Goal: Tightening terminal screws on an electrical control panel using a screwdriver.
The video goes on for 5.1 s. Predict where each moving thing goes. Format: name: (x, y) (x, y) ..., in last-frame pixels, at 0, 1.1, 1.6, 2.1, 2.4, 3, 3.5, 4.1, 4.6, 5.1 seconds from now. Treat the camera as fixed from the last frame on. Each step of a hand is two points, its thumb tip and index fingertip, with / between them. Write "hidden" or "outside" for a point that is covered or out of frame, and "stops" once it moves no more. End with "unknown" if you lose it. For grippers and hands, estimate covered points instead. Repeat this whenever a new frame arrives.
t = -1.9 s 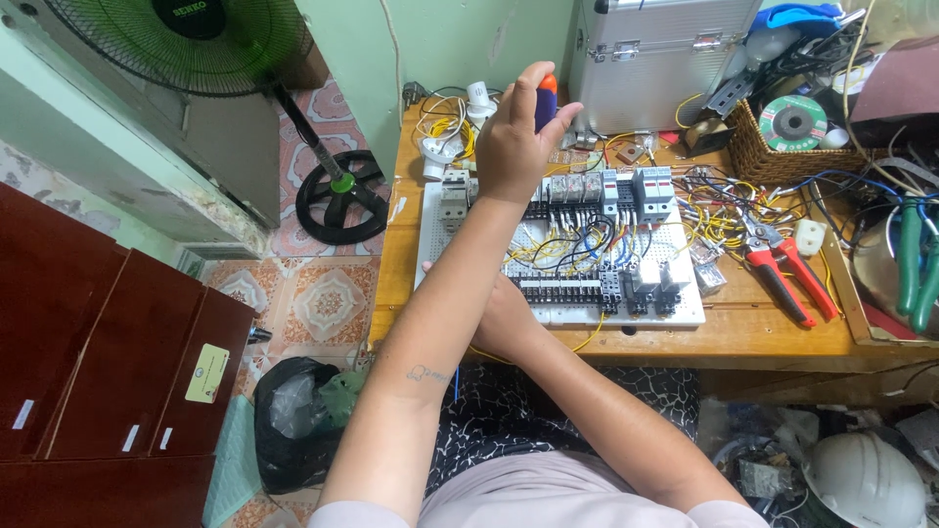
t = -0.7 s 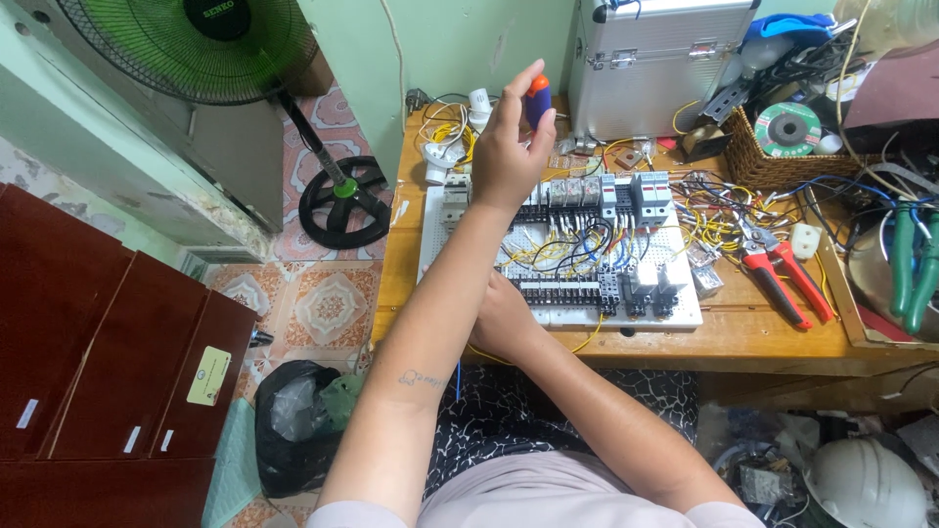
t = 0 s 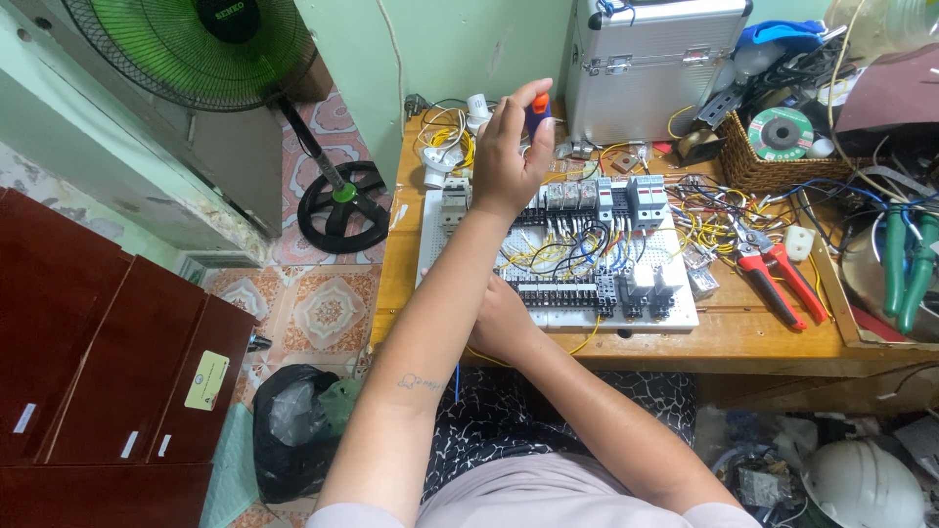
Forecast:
left hand: (549, 122)/(546, 85) (537, 120)/(536, 79) (546, 120)/(537, 73) (562, 126)/(557, 88) (549, 126)/(552, 86) (559, 128)/(559, 91) stops

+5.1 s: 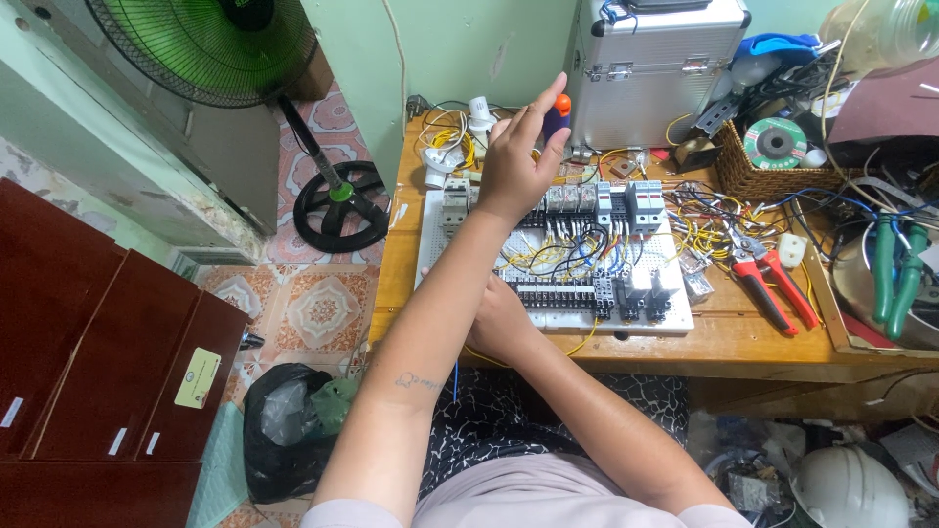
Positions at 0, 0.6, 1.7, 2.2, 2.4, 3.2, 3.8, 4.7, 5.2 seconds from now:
left hand: (565, 130)/(562, 84) (574, 139)/(565, 89) (560, 137)/(559, 82) (578, 141)/(566, 92) (577, 139)/(573, 92) (567, 131)/(567, 83) (547, 124)/(542, 79) (567, 137)/(558, 99) (559, 131)/(558, 95)
right hand: (447, 300)/(424, 275) (446, 300)/(424, 276) (450, 301)/(427, 276) (447, 301)/(424, 276) (447, 301)/(423, 276) (445, 302)/(423, 277) (457, 300)/(455, 307) stops

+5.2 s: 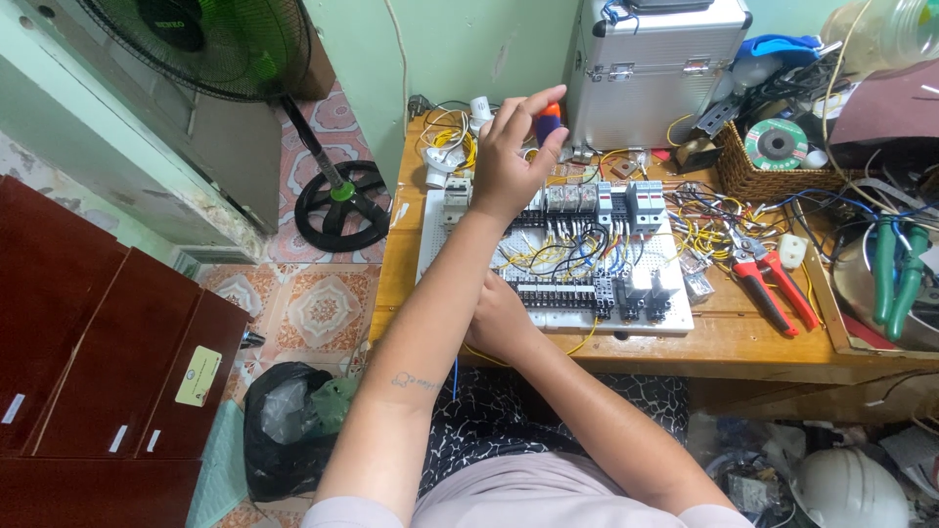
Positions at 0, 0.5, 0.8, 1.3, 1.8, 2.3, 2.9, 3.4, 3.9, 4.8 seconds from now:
right hand: (456, 300)/(451, 301) (453, 300)/(433, 287) (456, 299)/(445, 296) (456, 299)/(446, 296) (459, 301)/(456, 306) (457, 300)/(452, 304) (459, 299)/(458, 307) (456, 300)/(451, 303) (459, 301)/(461, 309) (457, 301)/(459, 307)

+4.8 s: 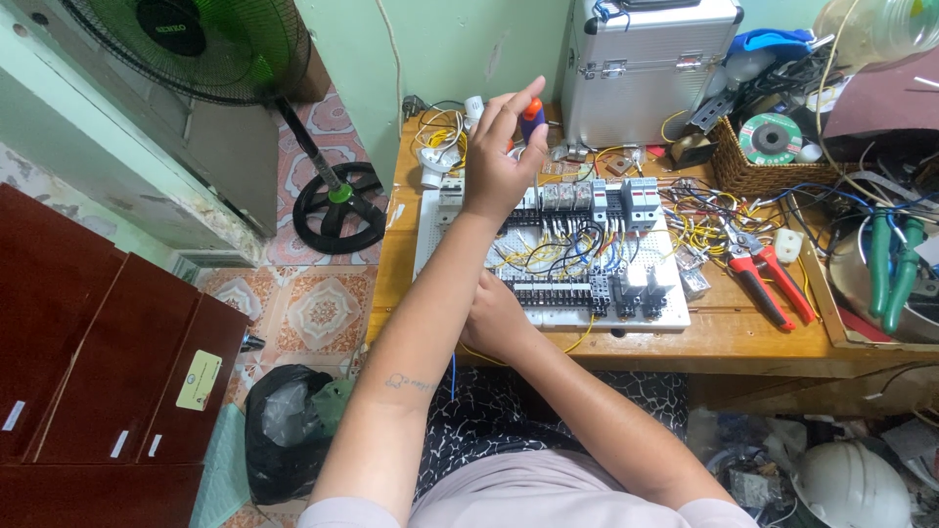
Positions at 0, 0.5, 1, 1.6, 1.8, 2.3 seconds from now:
left hand: (541, 127)/(539, 84) (552, 127)/(546, 99) (547, 125)/(546, 98) (553, 128)/(548, 103) (540, 126)/(546, 99) (548, 127)/(546, 90)

